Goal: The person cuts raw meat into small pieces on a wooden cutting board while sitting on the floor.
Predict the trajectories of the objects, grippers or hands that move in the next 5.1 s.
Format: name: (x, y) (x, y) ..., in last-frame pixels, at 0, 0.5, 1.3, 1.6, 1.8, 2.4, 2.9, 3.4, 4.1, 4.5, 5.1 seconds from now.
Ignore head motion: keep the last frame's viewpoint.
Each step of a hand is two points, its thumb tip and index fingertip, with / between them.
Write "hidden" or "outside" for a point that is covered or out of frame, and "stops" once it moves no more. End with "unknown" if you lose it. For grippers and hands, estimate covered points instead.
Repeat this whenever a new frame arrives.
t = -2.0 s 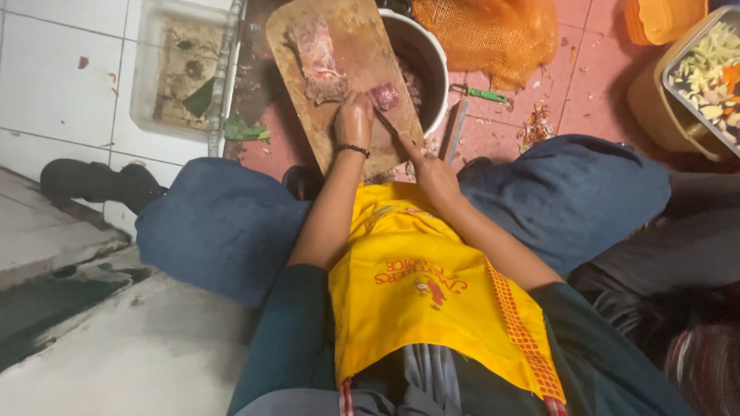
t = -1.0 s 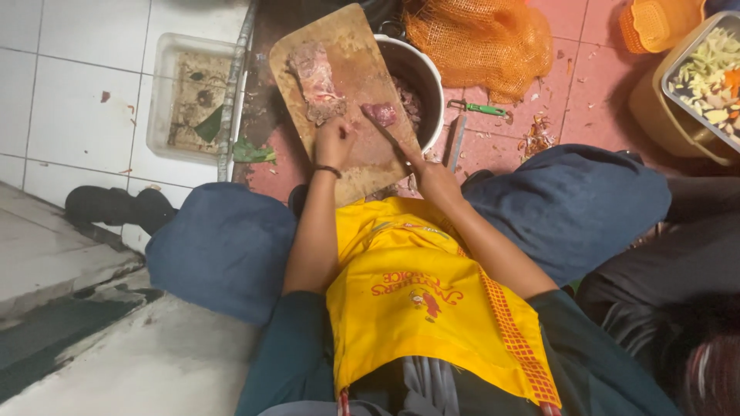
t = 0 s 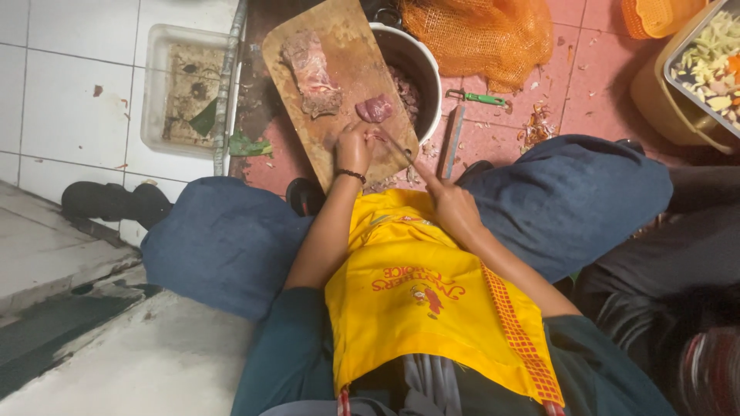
red-handled kitchen knife: (405, 153) (399, 161) (390, 148) (393, 156) (391, 153) (407, 154) (400, 153) (398, 168) (394, 165) (396, 156) (387, 157)
left hand: (370, 137)/(370, 130) (371, 133)/(369, 132) (370, 133)/(369, 129) (367, 133)/(365, 133) (378, 159)/(372, 154) (361, 114)/(365, 111) (372, 151)/(359, 146) (368, 145)/(364, 141) (369, 143)/(367, 135) (368, 150)/(364, 140) (365, 144)/(364, 143)
right hand: (432, 189)/(422, 158) (422, 196)/(411, 166) (411, 176)/(397, 146) (416, 203)/(409, 159) (419, 186)/(407, 155) (432, 193)/(420, 162) (425, 199)/(415, 162) (417, 209)/(410, 169) (406, 207)/(401, 161) (415, 205)/(410, 162) (410, 187)/(400, 160)

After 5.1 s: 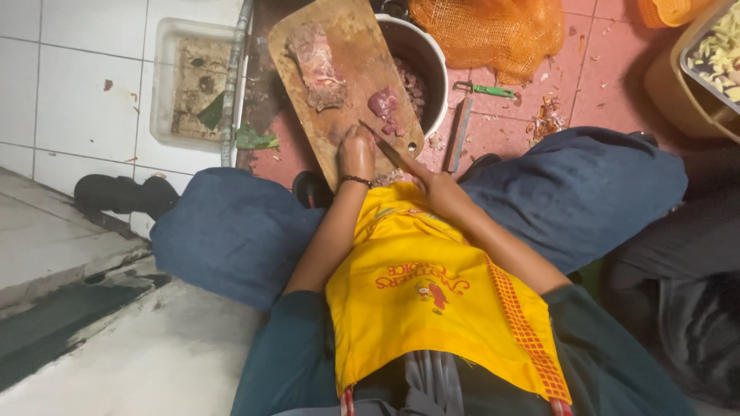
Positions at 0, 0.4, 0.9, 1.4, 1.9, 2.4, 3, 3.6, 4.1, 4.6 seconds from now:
red-handled kitchen knife: (391, 151) (402, 167) (404, 150) (391, 166) (430, 112) (416, 125) (392, 133) (387, 123) (385, 123) (389, 127)
small dark red meat chunk: (383, 103) (383, 103) (383, 103) (385, 103) (385, 111) (379, 122) (379, 129) (376, 123) stops
left hand: (369, 138)/(368, 137) (370, 138)/(368, 136) (356, 137)/(358, 128) (382, 100)/(384, 88) (384, 105)/(376, 89) (371, 124)/(374, 109) (377, 126)/(375, 119) (371, 116)/(371, 116) stops
right hand: (415, 181)/(405, 154) (418, 196)/(409, 163) (426, 201)/(418, 157) (413, 194)/(400, 165) (447, 150)/(442, 117) (439, 176)/(433, 136) (417, 176)/(406, 139) (409, 159)/(398, 126) (412, 165)/(395, 128) (416, 167)/(403, 133)

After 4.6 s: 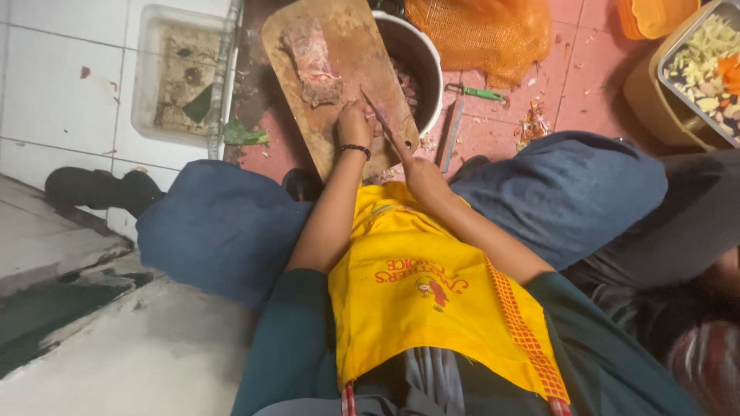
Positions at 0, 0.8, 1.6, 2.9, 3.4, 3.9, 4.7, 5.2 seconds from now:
red-handled kitchen knife: (386, 126) (381, 120) (391, 135) (389, 128) (393, 123) (405, 119) (433, 111) (421, 117)
small dark red meat chunk: (371, 117) (372, 122) (370, 117) (376, 124) (341, 81) (365, 143) (365, 143) hidden
thin strip of raw meat: hidden hidden hidden hidden hidden (376, 94) (376, 94) (395, 104)
left hand: (370, 115)/(367, 112) (369, 117)/(368, 115) (370, 115)/(368, 111) (378, 122)/(376, 117) (336, 80)/(335, 69) (347, 137)/(347, 139) (361, 102)/(359, 92) (386, 115)/(387, 101)
right hand: (411, 167)/(399, 132) (406, 159)/(390, 118) (419, 182)/(405, 143) (414, 169)/(400, 134) (417, 158)/(397, 121) (425, 158)/(425, 123) (440, 150)/(446, 134) (436, 159)/(436, 128)

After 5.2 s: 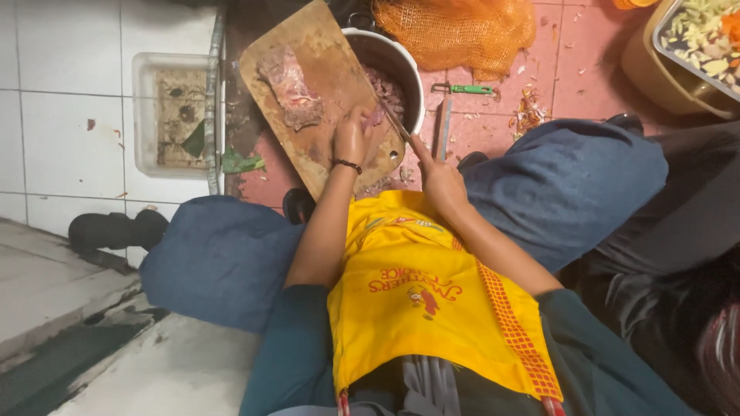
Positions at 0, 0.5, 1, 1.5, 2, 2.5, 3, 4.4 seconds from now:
red-handled kitchen knife: (399, 127) (396, 131) (390, 133) (393, 146) (386, 150) (376, 137) (374, 130) (390, 145)
left hand: (367, 128)/(366, 115) (379, 119)/(369, 112) (369, 119)/(365, 115) (363, 121)/(360, 112) (363, 131)/(356, 120) (361, 128)/(358, 124) (361, 133)/(358, 126) (368, 122)/(366, 116)
right hand: (421, 167)/(416, 136) (425, 170)/(412, 139) (417, 170)/(404, 142) (427, 183)/(407, 152) (419, 181)/(399, 152) (405, 169)/(383, 137) (398, 161)/(377, 131) (417, 181)/(402, 148)

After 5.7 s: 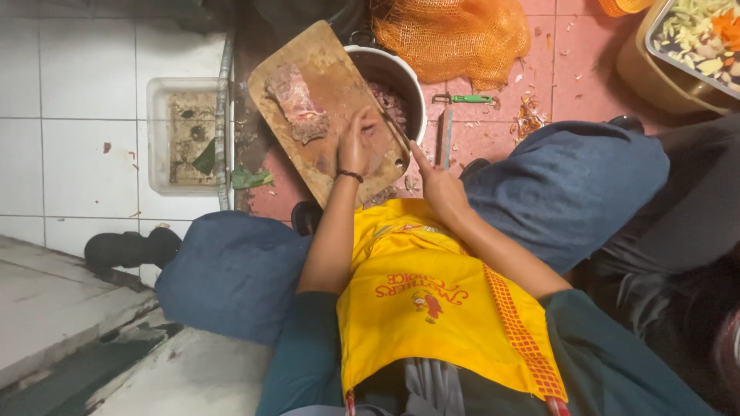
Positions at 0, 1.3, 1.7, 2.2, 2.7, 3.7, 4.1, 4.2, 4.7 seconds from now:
red-handled kitchen knife: (405, 140) (386, 145) (397, 139) (415, 120) (399, 138) (371, 135) (377, 146) (370, 134) (378, 146)
small dark red meat chunk: hidden hidden (361, 173) (360, 167) (372, 140) (365, 139) (366, 134) (363, 134) (372, 138)
left hand: (362, 135)/(368, 110) (361, 128)/(362, 123) (361, 136)/(358, 120) (359, 164)/(354, 165) (368, 137)/(366, 115) (361, 133)/(361, 132) (357, 129)/(358, 130) (356, 131)/(358, 130) (361, 132)/(348, 116)
right hand: (432, 177)/(415, 144) (415, 175)/(392, 146) (421, 173)/(409, 144) (433, 157)/(426, 124) (419, 171)/(412, 141) (400, 175)/(382, 141) (402, 188)/(387, 152) (394, 171)/(379, 139) (397, 190)/(390, 150)

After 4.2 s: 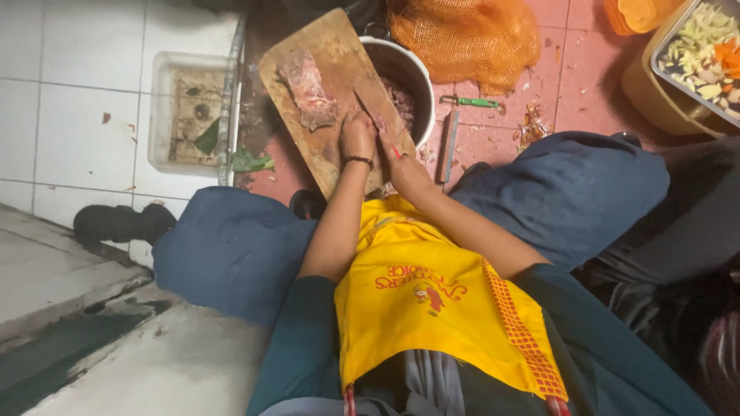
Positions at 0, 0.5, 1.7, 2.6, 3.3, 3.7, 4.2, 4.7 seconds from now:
red-handled kitchen knife: (380, 129) (388, 141) (393, 146) (397, 156) (391, 150) (390, 143) (392, 150) (381, 136)
left hand: (367, 125)/(368, 125) (372, 127)/(360, 110) (370, 142)/(365, 137) (367, 138)/(364, 129) (368, 138)/(366, 133) (370, 137)/(360, 127) (364, 133)/(363, 130) (365, 128)/(362, 125)
right hand: (401, 168)/(389, 134) (404, 187)/(400, 146) (420, 184)/(406, 151) (438, 195)/(416, 163) (418, 189)/(402, 152) (422, 184)/(407, 151) (424, 181)/(404, 151) (406, 163)/(385, 135)

